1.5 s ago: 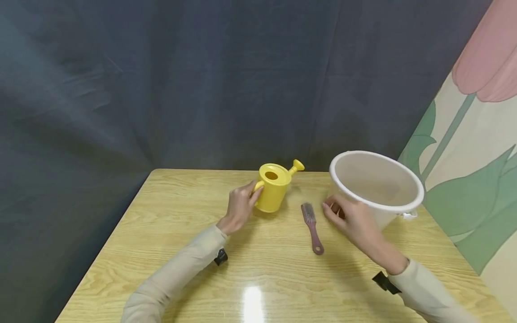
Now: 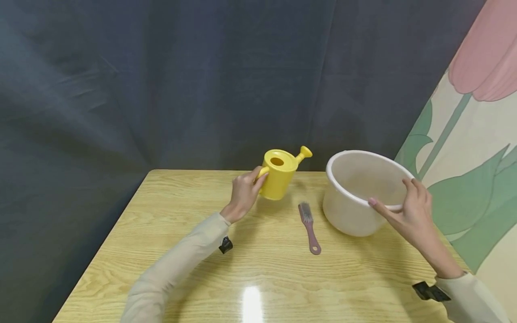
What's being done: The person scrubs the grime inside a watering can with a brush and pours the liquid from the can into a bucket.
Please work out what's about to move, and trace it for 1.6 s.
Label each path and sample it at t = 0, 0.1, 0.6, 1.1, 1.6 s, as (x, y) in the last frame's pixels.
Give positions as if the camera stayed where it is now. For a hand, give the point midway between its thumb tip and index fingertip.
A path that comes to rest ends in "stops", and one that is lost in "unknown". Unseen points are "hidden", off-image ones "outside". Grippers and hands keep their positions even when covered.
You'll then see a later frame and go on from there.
yellow watering can: (278, 175) (279, 174) (285, 169) (294, 167) (300, 166)
left hand: (272, 174) (273, 173) (280, 168) (288, 166) (295, 165)

